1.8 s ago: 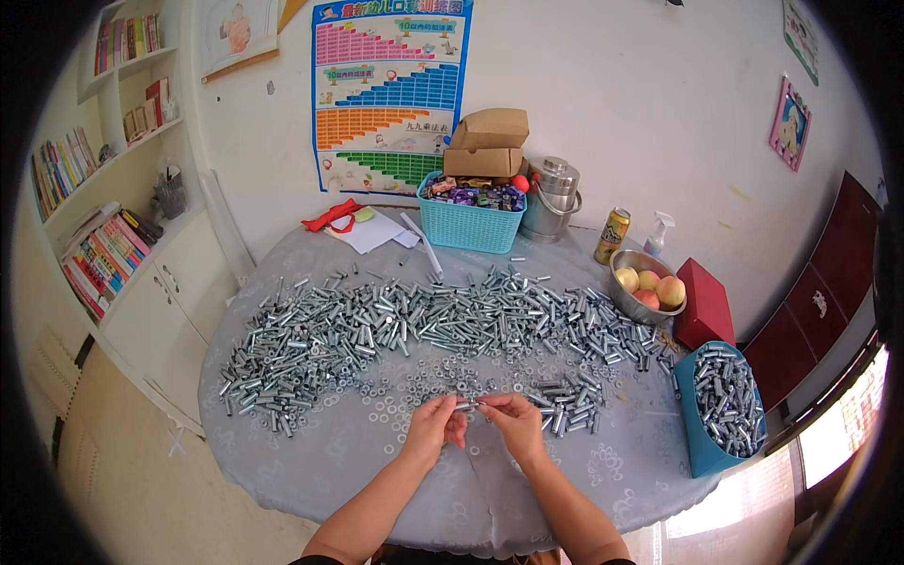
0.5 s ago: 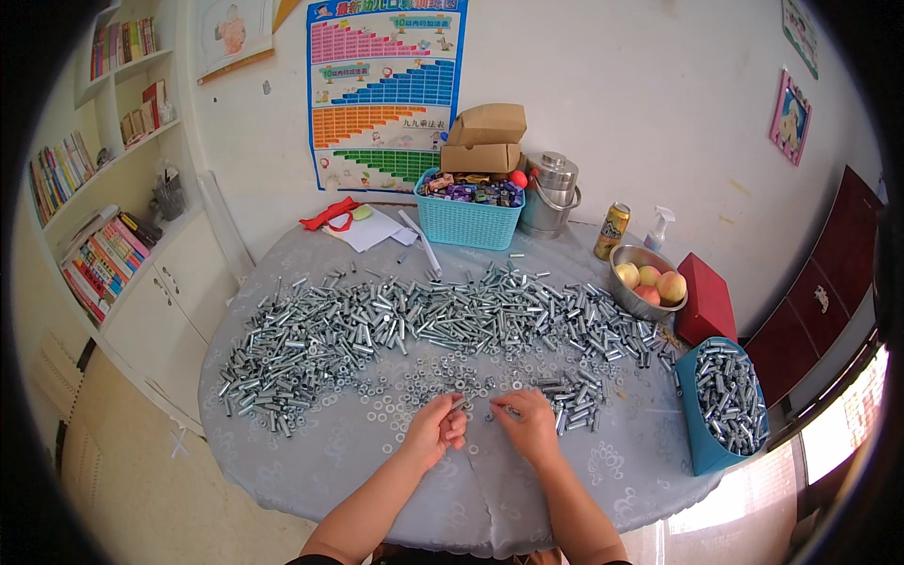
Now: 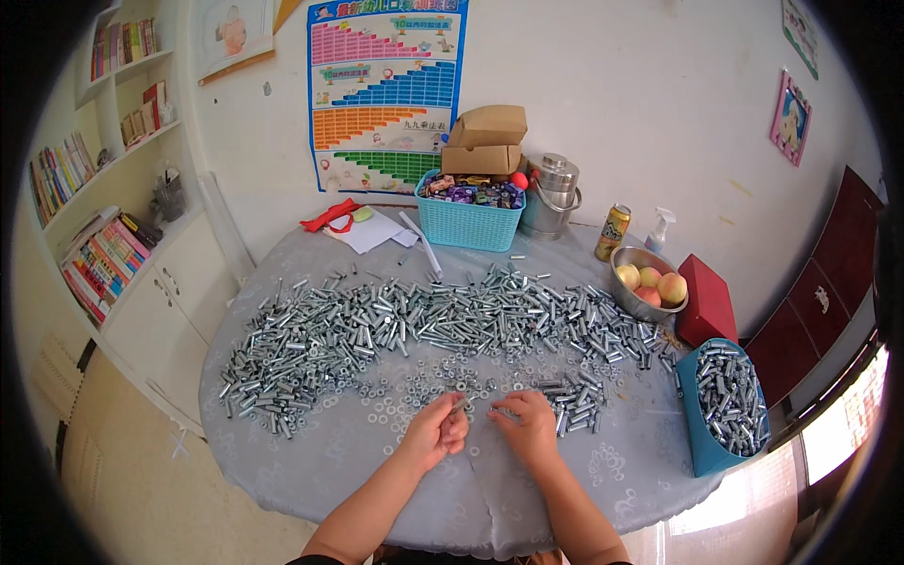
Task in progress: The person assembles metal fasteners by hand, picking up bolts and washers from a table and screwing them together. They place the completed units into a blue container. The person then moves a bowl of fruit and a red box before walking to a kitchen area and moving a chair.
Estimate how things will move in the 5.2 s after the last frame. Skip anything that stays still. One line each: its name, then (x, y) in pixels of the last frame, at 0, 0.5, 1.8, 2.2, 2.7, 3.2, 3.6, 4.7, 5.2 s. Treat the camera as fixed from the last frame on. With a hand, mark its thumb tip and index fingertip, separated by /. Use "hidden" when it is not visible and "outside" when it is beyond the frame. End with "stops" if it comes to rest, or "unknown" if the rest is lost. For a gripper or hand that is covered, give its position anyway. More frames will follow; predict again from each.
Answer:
silver expansion bolt: (460, 403) (473, 412) (469, 414) (473, 415) (553, 392) hidden hidden hidden hidden
silver threaded bolt: hidden hidden hidden hidden hidden hidden hidden (438, 338) (490, 399)
silver metal sleeve: hidden hidden hidden hidden hidden hidden hidden (587, 351) (526, 382)
left hand: (448, 397)/(465, 400) (456, 402)/(473, 411) (454, 400)/(467, 411) (464, 410)/(473, 405) (467, 411)/(470, 395) (458, 405)/(463, 397) (460, 399)/(464, 392) (454, 357)/(448, 353) (478, 404)/(479, 403)
right hand: (495, 416)/(499, 403) (489, 419)/(489, 404) (485, 418)/(485, 409) (484, 412)/(480, 409) (549, 392)/(553, 385) (629, 368)/(627, 359) (608, 366)/(611, 360) (591, 365)/(593, 354) (535, 386)/(534, 373)

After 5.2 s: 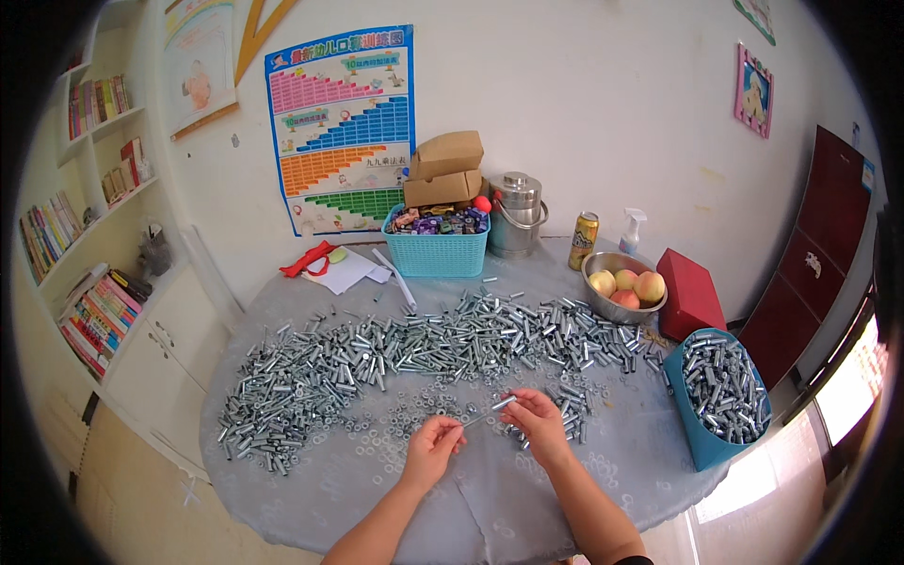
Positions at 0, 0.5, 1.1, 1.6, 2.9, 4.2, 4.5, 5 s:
silver threaded bolt: (470, 422) (470, 424) (470, 430) (471, 435) (470, 429) (471, 430) (438, 409) (458, 416)
silver metal sleeve: (504, 403) (493, 413) (485, 421) (476, 433) (473, 428) (472, 428) (438, 409) (458, 416)
left hand: (459, 429)/(460, 427) (453, 430)/(456, 428) (452, 427)/(462, 426) (458, 430)/(468, 425) (458, 433)/(465, 429) (456, 432)/(467, 435) (424, 414)/(434, 409) (446, 420)/(455, 418)
right hand: (513, 405)/(511, 392) (501, 415)/(501, 402) (492, 424)/(494, 411) (476, 439)/(476, 426) (492, 415)/(489, 413) (488, 421)/(477, 417) (488, 418)/(481, 407) (491, 406)/(487, 396)

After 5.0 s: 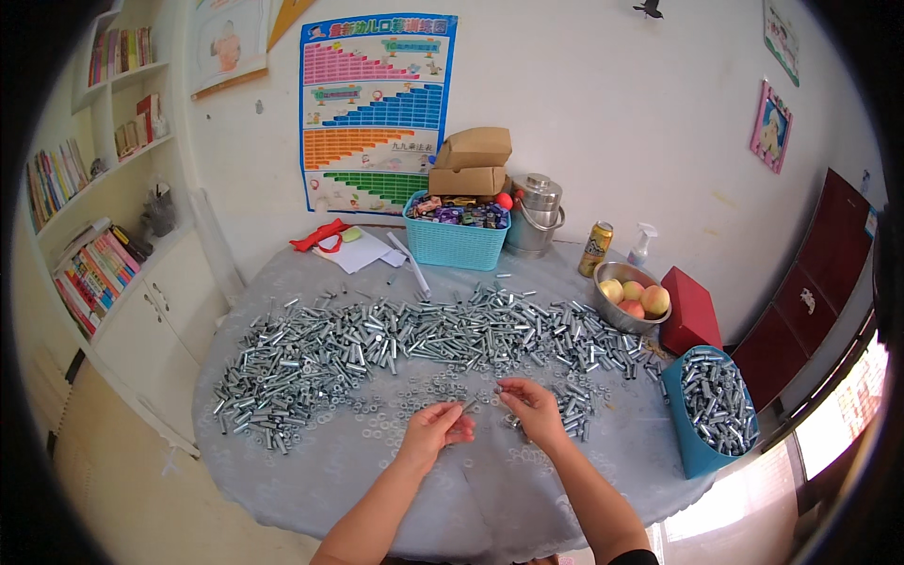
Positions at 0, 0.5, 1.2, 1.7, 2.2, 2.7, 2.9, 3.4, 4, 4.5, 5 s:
silver threaded bolt: (469, 405) (503, 432) (521, 471) (540, 462) (539, 451) (538, 430) (539, 428) (540, 441) (552, 436) (553, 435) (595, 399)
silver metal sleeve: (469, 405) (503, 432) (521, 471) (540, 462) (539, 451) (538, 430) (539, 428) (540, 441) (552, 436) (553, 435) (595, 399)
left hand: (457, 408)/(464, 407) (486, 430)/(493, 434) (506, 474)/(512, 472) (523, 465)/(528, 460) (524, 451)/(528, 449) (521, 431)/(525, 433) (520, 430)/(524, 432) (524, 443)/(529, 442) (541, 439)/(544, 431) (547, 441)/(549, 431) (550, 447)/(541, 401)
right hand: (501, 398)/(498, 387) (524, 432)/(527, 421) (539, 473)/(537, 472) (562, 453)/(550, 471) (555, 441)/(548, 453) (566, 432)/(551, 430) (567, 430)/(554, 428) (557, 441)/(552, 439) (566, 437)/(559, 435) (567, 433)/(562, 437) (600, 396)/(595, 391)

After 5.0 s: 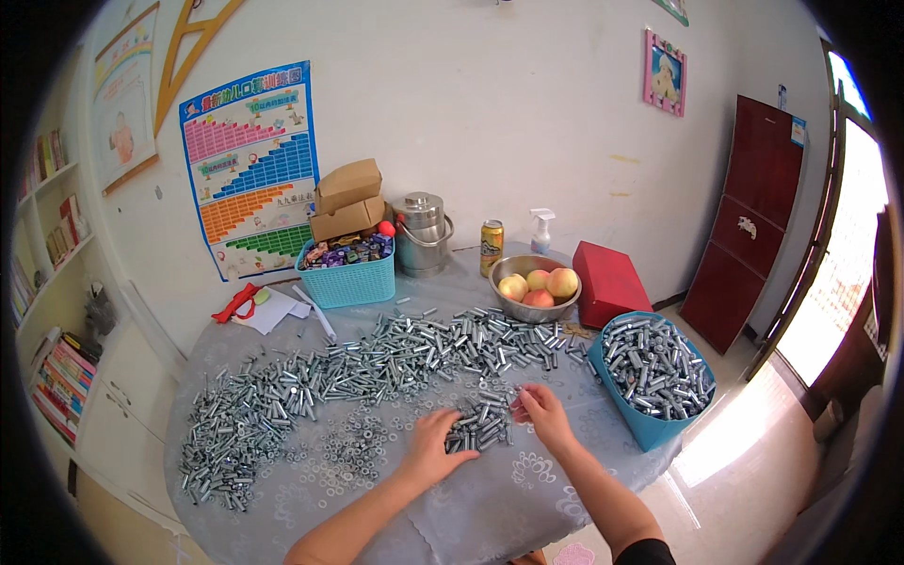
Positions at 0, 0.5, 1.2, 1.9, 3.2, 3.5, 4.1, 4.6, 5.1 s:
handful of assembled bolts: (480, 422) (475, 421) (483, 413) (468, 425) (650, 367) (650, 381) hidden hidden hidden
handful of assembled bolts: hidden hidden hidden (494, 423) (494, 423) (494, 423) (494, 423) (494, 423) (484, 442)
left hand: (478, 458)/(457, 416) (471, 459)/(453, 404) (476, 433)/(466, 410) (467, 442)/(457, 418) (639, 376)/(638, 360) (625, 377)/(631, 357) (601, 375)/(606, 358) (444, 455)/(439, 439) (480, 478)/(457, 459)
right hand: (520, 396)/(516, 392) (487, 442)/(481, 394) (487, 424)/(493, 392) (474, 434)/(472, 404) (655, 378)/(657, 357) (674, 398)/(675, 370) (684, 383)/(680, 375) (569, 441)/(558, 431) (494, 471)/(500, 450)

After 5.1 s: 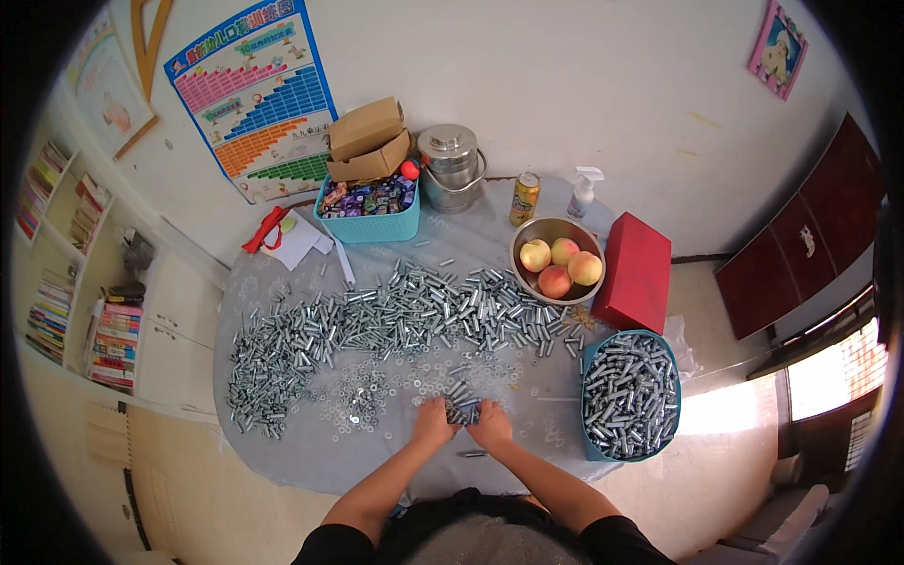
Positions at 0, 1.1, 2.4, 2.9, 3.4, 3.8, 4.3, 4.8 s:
handful of assembled bolts: (462, 412) (464, 433) (628, 416) hidden hidden hidden hidden hidden
small handful of assembled bolts: hidden (461, 390) (461, 390) (458, 393) (455, 395) (456, 396) (461, 396) (498, 409)
left hand: (459, 426)/(445, 405) (455, 423)/(450, 408) (591, 411)/(604, 393) (481, 362)/(485, 355) (445, 405)/(444, 394) (453, 408)/(448, 393) (448, 384)/(454, 375) (462, 379)/(463, 371)
right hand: (470, 425)/(481, 407) (476, 457)/(482, 445) (635, 421)/(641, 410) (600, 397)/(597, 391) (471, 397)/(453, 375) (472, 401)/(460, 385) (469, 414)/(468, 397) (492, 416)/(499, 410)

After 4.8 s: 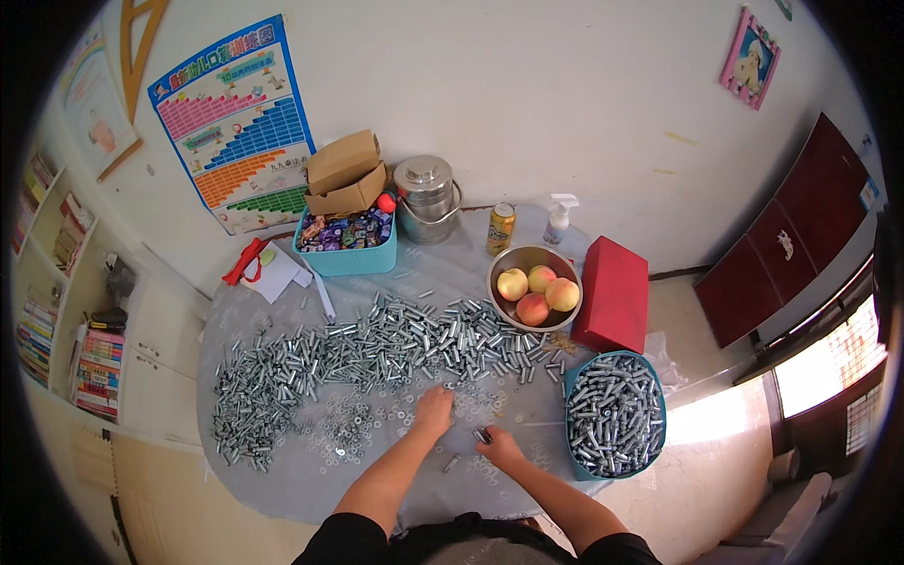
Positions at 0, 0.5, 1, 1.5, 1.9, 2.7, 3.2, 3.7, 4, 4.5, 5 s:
metal bowl of peaches: (534, 288) (534, 288) (534, 288) (534, 288) (534, 288) (534, 288) (533, 290) (527, 280) (486, 283) (354, 327) (328, 333)
small handful of assembled bolts: (483, 436) (513, 451) (554, 444) (599, 449) (616, 426) hidden hidden hidden hidden hidden hidden
left hand: (445, 409)/(445, 402) (445, 457)/(444, 452) (445, 451)/(439, 445) (456, 463)/(450, 456) (555, 424)/(540, 419) (543, 388)/(539, 388) (522, 319)/(516, 331) (518, 323)/(519, 316) (469, 333)/(473, 327) (346, 391)/(348, 384) (329, 399)/(330, 392)
right hand: (477, 444)/(484, 437) (506, 450)/(505, 451) (550, 445)/(546, 443) (594, 441)/(589, 439) (612, 425)/(619, 421) (622, 425)/(622, 417) (586, 404)/(584, 395) (574, 382)/(571, 373) (553, 342)/(550, 333) (414, 299)/(411, 280) (401, 330)/(398, 317)

